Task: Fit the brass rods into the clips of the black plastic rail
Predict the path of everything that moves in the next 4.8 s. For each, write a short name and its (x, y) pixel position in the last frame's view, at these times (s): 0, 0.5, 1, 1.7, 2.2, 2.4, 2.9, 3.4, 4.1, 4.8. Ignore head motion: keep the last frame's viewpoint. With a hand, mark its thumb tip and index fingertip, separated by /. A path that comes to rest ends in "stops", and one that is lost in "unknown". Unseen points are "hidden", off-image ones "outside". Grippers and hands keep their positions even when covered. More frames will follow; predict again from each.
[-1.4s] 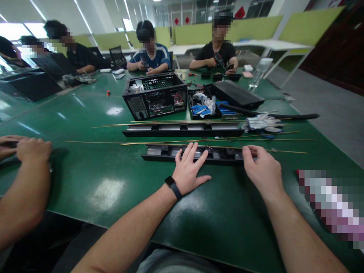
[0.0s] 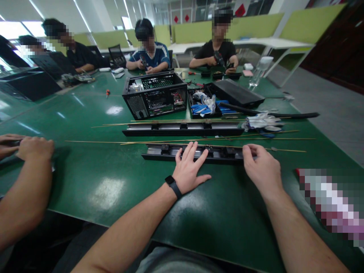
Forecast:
right hand: (243, 146)/(243, 148) (243, 146)/(243, 147) (242, 146)/(242, 147) (244, 146)/(243, 147) (250, 145)/(248, 147) (251, 146)/(249, 148) (241, 146)/(241, 146) (241, 147)/(242, 145) (248, 146)/(246, 147) (246, 147)/(245, 147)

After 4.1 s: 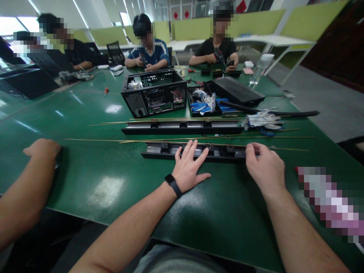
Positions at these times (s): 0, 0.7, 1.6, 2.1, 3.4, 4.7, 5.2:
long thin brass rod: (188, 143) (187, 143) (184, 143) (184, 143) (176, 143) (183, 143) (184, 144)

